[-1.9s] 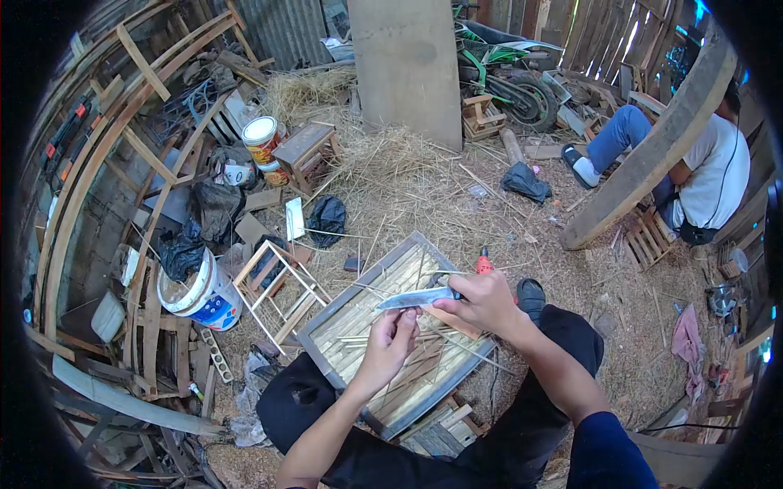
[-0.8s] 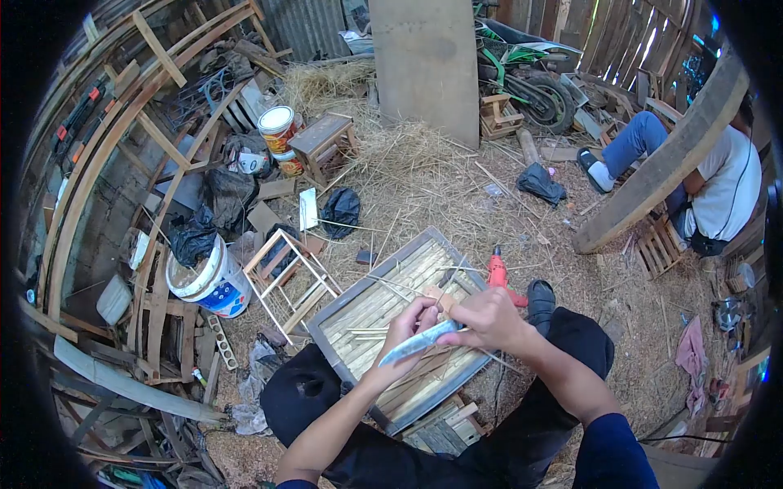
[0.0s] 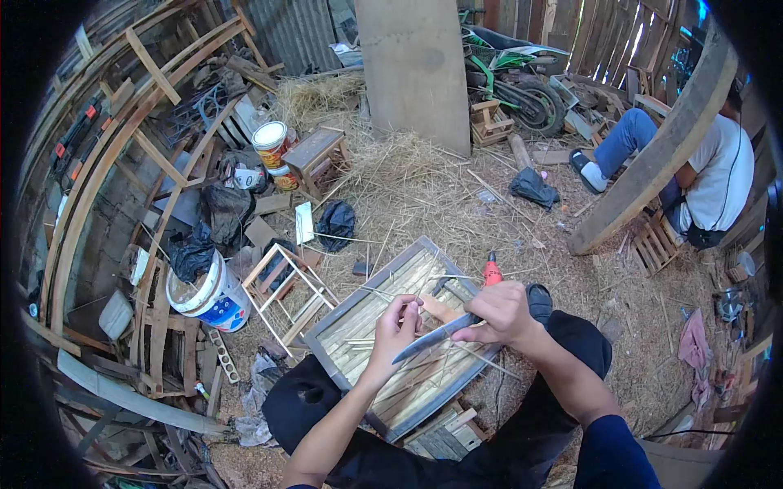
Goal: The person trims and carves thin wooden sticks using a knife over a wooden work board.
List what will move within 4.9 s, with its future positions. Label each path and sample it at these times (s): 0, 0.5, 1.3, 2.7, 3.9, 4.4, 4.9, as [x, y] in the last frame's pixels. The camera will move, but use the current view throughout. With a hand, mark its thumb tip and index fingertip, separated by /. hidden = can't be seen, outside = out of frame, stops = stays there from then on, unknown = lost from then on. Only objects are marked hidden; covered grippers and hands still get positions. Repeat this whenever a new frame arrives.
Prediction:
knife with black handle: [440, 333] [467, 349] [440, 307] [464, 291] [444, 313] [450, 309] [428, 328]
thin wooden stick: [429, 291] [401, 279] [419, 292] [436, 306] [454, 305] [440, 286] [446, 314]
left hand: [417, 304]/[422, 305] [398, 300]/[403, 300] [414, 315]/[419, 307] [422, 336]/[430, 332] [436, 327]/[442, 332] [426, 329]/[435, 331] [435, 335]/[440, 325]
right hand: [451, 339]/[475, 311] [476, 336]/[509, 316] [448, 317]/[475, 306] [466, 301]/[496, 293] [452, 321]/[474, 310] [459, 319]/[477, 306] [438, 336]/[457, 319]

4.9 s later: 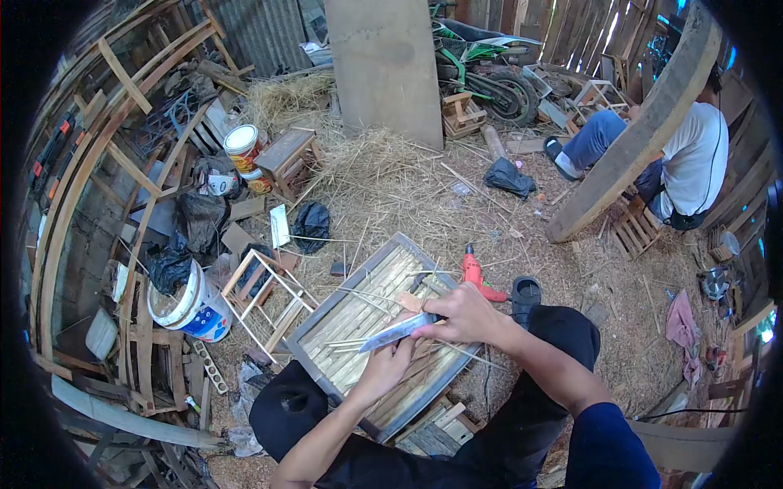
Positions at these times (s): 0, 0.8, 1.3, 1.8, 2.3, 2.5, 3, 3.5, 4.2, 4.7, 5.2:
knife with black handle: [406, 328] [424, 313] [454, 277] [405, 315] [509, 212] [449, 283] [405, 315] [483, 231] [440, 271] [510, 224] [468, 254]
thin wooden stick: [425, 312] [429, 280] [401, 287] [422, 281] [428, 310] [406, 293] [420, 284] [409, 292] [419, 288] [425, 275] [444, 275]
left hand: [415, 334]/[419, 323] [417, 318]/[425, 326] [391, 324]/[399, 331] [412, 319]/[417, 311] [411, 337]/[418, 333] [396, 325]/[400, 320] [409, 324]/[412, 318] [393, 328]/[399, 329] [407, 329]/[407, 327] [417, 303]/[422, 307] [435, 301]/[438, 304]
right hand: [417, 335]/[436, 316] [431, 321]/[461, 303] [459, 287]/[482, 281] [418, 323]/[431, 306] [514, 227]/[522, 236] [455, 295]/[470, 285] [418, 324]/[436, 306] [486, 245]/[500, 253] [429, 290]/[431, 297] [488, 223]/[487, 229] [449, 282]/[445, 279]

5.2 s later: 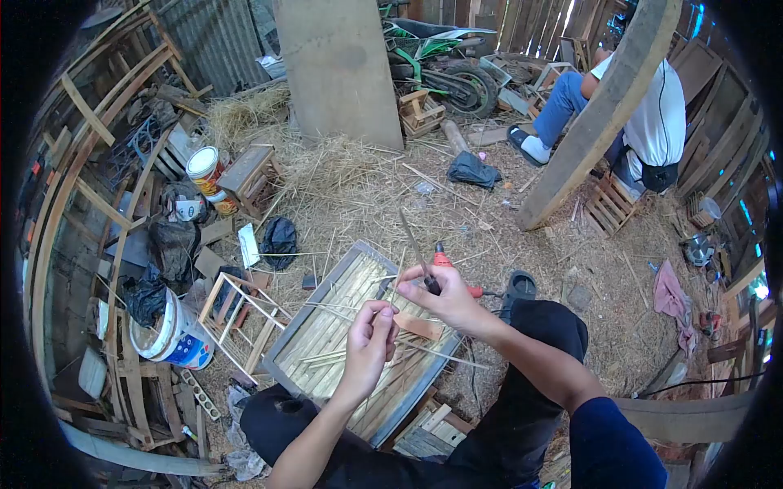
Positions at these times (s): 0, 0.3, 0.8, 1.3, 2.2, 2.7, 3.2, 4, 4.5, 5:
knife with black handle: [420, 257] [412, 255] [385, 292] [383, 286] [401, 254] [360, 306] [394, 268] [421, 269] [357, 332] [365, 336]
thin wooden stick: [396, 281] [388, 282] [351, 303] [349, 370] [356, 350] [326, 315] [359, 279] [402, 241] stops
left hand: [390, 309]/[395, 312] [382, 314]/[385, 310] [347, 334]/[356, 328] [330, 335]/[343, 334] [341, 325]/[351, 326] [326, 313]/[332, 314] [373, 323]/[375, 315] [374, 321]/[383, 324] [373, 332]/[375, 326] [368, 339]/[373, 339]
right hand: [401, 289]/[399, 285] [388, 289]/[389, 289] [367, 317]/[370, 314] [366, 309]/[370, 309] [390, 283]/[399, 282] [360, 340]/[370, 332] [376, 305]/[376, 303] [393, 271]/[394, 272] [372, 341]/[386, 327] [380, 340]/[395, 320]

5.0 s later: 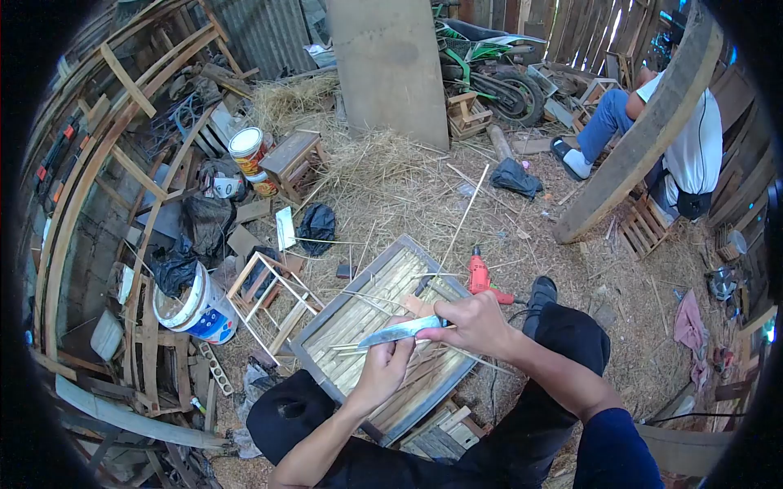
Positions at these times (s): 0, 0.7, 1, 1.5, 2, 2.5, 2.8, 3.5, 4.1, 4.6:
knife with black handle: [409, 329] [411, 302] [397, 310] [390, 327] [404, 329] [452, 269] [407, 304] [471, 257] [431, 271] [440, 272]
thin wooden stick: [455, 238] [385, 240] [393, 231] [434, 239] [447, 237] [427, 255] [436, 250] [437, 272] [424, 262] [431, 258]
left hand: [412, 332]/[416, 332] [384, 318]/[394, 322] [395, 310]/[401, 318] [407, 330]/[409, 321] [412, 334]/[417, 329] [393, 340]/[401, 341] [406, 326]/[410, 324] [411, 340]/[412, 336] [413, 318]/[416, 312] [418, 309]/[419, 307]
right hand: [424, 334]/[440, 317] [420, 315]/[446, 305] [412, 323]/[436, 310] [407, 339]/[416, 322] [422, 335]/[429, 316] [459, 280]/[466, 274] [419, 318]/[427, 300] [452, 283]/[456, 276] [421, 296]/[425, 292] [424, 291]/[427, 290]

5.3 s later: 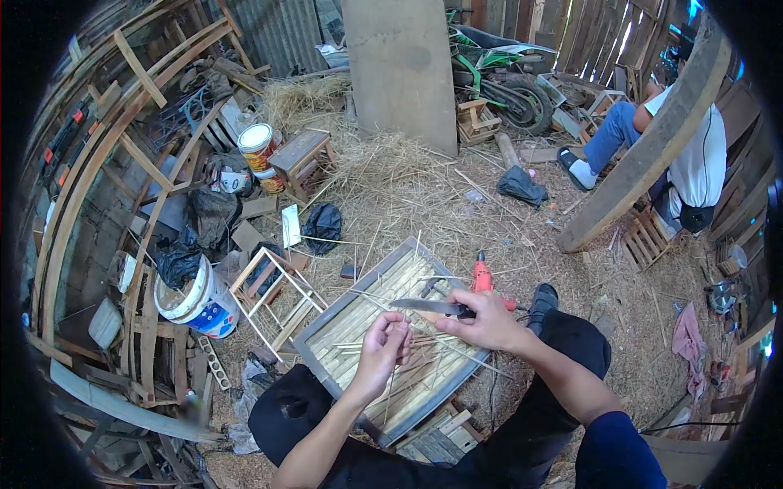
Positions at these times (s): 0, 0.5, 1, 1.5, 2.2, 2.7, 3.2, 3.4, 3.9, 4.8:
knife with black handle: [434, 307] [408, 315] [474, 269] [454, 268] [420, 320] [430, 327] [466, 279] [431, 315] [420, 335] [521, 219]
thin wooden stick: [403, 318] [438, 272] [419, 298] [405, 277] [437, 289] [456, 289] [425, 297] [418, 297] [449, 298] [422, 296]
left hand: [405, 325]/[407, 322] [424, 316]/[423, 311] [426, 326]/[426, 322] [397, 317]/[404, 314] [424, 324]/[427, 314] [436, 331]/[439, 324] [404, 335]/[409, 332] [407, 330]/[410, 322] [428, 336]/[433, 326] [404, 326]/[410, 328]
right hand: [438, 323]/[450, 314] [422, 323]/[431, 313] [450, 286]/[457, 283] [457, 278]/[468, 276] [429, 330]/[445, 315] [443, 334]/[461, 317] [471, 289]/[482, 283] [440, 325]/[455, 311] [434, 340]/[448, 322] [523, 234]/[532, 242]

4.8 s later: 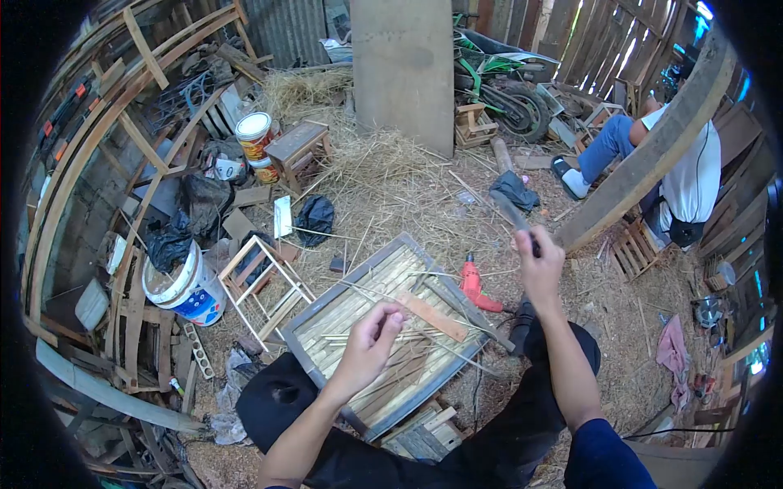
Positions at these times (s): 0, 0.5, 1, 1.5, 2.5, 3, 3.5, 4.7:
knife with black handle: [515, 218] [405, 319] [431, 299] [412, 315] [405, 326] [430, 299] [444, 289] [434, 312]
thin wooden stick: [416, 287] [432, 296] [431, 307] [421, 283] [434, 297] [423, 288] [424, 291] [450, 296]
left hand: [398, 316]/[403, 318] [409, 324]/[416, 304] [410, 331]/[416, 320] [397, 319]/[398, 299] [415, 326]/[420, 309] [407, 322]/[411, 311] [404, 320]/[410, 314] [429, 325]/[433, 304]
right hand: [517, 232]/[525, 242] [418, 329]/[438, 314] [440, 310]/[460, 299] [423, 324]/[439, 307] [419, 335]/[431, 310] [441, 299]/[460, 291] [449, 301]/[465, 287] [445, 321]/[464, 301]

